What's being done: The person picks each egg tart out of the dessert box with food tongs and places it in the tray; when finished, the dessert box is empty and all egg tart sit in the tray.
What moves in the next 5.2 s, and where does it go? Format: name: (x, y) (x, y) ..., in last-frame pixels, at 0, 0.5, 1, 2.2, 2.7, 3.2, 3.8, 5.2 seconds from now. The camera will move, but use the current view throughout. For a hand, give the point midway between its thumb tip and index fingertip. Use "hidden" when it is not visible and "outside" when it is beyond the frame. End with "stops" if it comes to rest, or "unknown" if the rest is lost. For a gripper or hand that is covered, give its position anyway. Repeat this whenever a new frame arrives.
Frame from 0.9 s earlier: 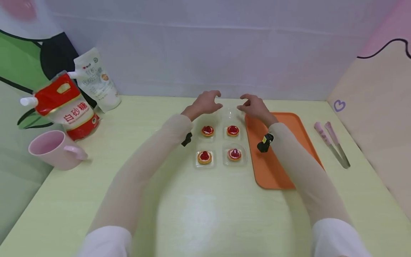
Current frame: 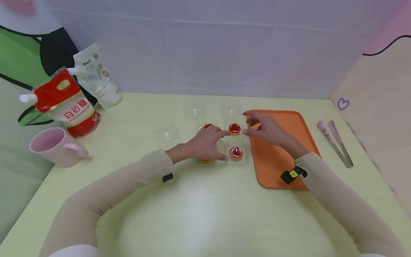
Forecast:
clear plastic lid: (236, 152) (236, 152) (236, 152) (236, 149) (237, 149) (237, 149) (241, 147) (254, 140)
left hand: (224, 146) (226, 153) (223, 156) (227, 150) (226, 150) (226, 150) (227, 149) (231, 147)
right hand: (236, 123) (233, 149) (232, 151) (232, 151) (232, 151) (233, 151) (234, 149) (248, 142)

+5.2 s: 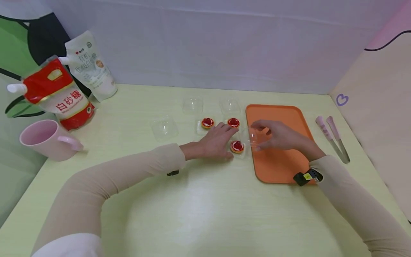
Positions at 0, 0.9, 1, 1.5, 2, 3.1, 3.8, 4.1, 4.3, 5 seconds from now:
clear plastic lid: (252, 136) (253, 123) (248, 121) (215, 114) (187, 116) (167, 141) (168, 147) (168, 149) (170, 153) (170, 153)
left hand: (230, 143) (228, 130) (225, 121) (205, 105) (172, 112) (156, 143) (156, 147) (156, 147) (153, 146) (148, 139)
right hand: (247, 138) (246, 125) (242, 122) (215, 107) (189, 114) (169, 137) (171, 142) (171, 143) (174, 140) (217, 116)

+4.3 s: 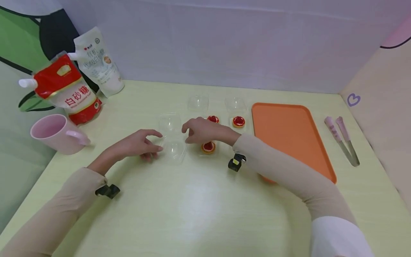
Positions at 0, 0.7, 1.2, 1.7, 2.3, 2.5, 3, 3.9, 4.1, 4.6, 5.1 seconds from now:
pink-tipped food tongs: (344, 141) (344, 141) (344, 141) (344, 141) (342, 140) (342, 139) (339, 135) (294, 111) (275, 112) (245, 119) (234, 117)
left hand: (158, 143) (153, 136) (179, 119) (201, 122) stops
right hand: (179, 138) (223, 114) (278, 98) (327, 109) (332, 133) (333, 130) (329, 130) (279, 111) (263, 114) (232, 120) (223, 119)

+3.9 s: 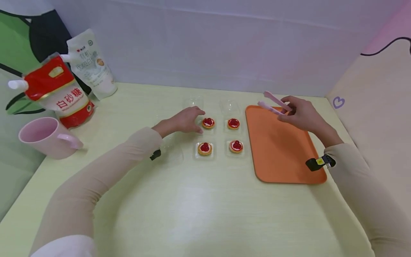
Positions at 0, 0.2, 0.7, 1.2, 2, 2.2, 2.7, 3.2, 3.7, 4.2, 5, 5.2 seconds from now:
pink-tipped food tongs: (286, 111) (269, 113) (241, 119) (230, 118) (225, 117) (228, 117) (224, 118) (223, 116) (217, 112) (215, 111) (216, 109) (216, 108)
right hand: (272, 112) (257, 115) (227, 122) (218, 120) (214, 119) (216, 120) (215, 120) (220, 113) (215, 106) (203, 113) stops

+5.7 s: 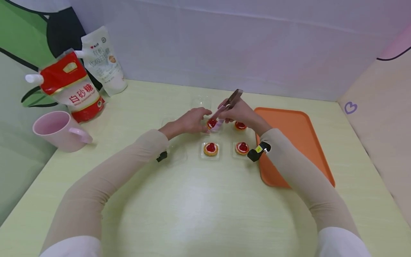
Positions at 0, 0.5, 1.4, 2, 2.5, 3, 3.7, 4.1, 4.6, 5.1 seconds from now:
pink-tipped food tongs: (225, 109) (223, 108) (224, 108) (236, 101) (278, 93) (299, 107) (296, 116) (296, 116) (300, 111) (292, 108)
egg tart with red topping: (212, 124) (211, 124) (211, 124) (220, 116) (256, 106) (276, 117) (274, 127) stops
right hand: (213, 114) (208, 116) (210, 116) (220, 108) (258, 98) (277, 110) (277, 119) (278, 117) (281, 114) (271, 111)

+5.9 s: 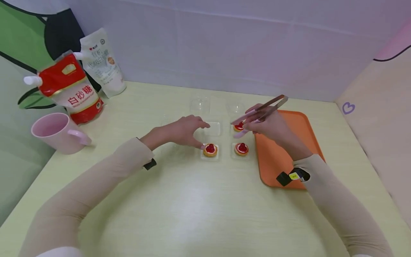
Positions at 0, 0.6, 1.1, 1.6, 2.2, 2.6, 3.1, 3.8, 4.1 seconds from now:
pink-tipped food tongs: (259, 115) (232, 128) (226, 132) (225, 132) (224, 132) (228, 129) (265, 118) (316, 113) (317, 116)
egg tart with red topping: (210, 150) (210, 150) (210, 150) (210, 150) (210, 150) (213, 147) (241, 132) (289, 122) (293, 125)
left hand: (201, 137) (202, 148) stops
right hand: (238, 121) (216, 136) (211, 141) (210, 141) (209, 141) (214, 138) (244, 126) (292, 116) (296, 118)

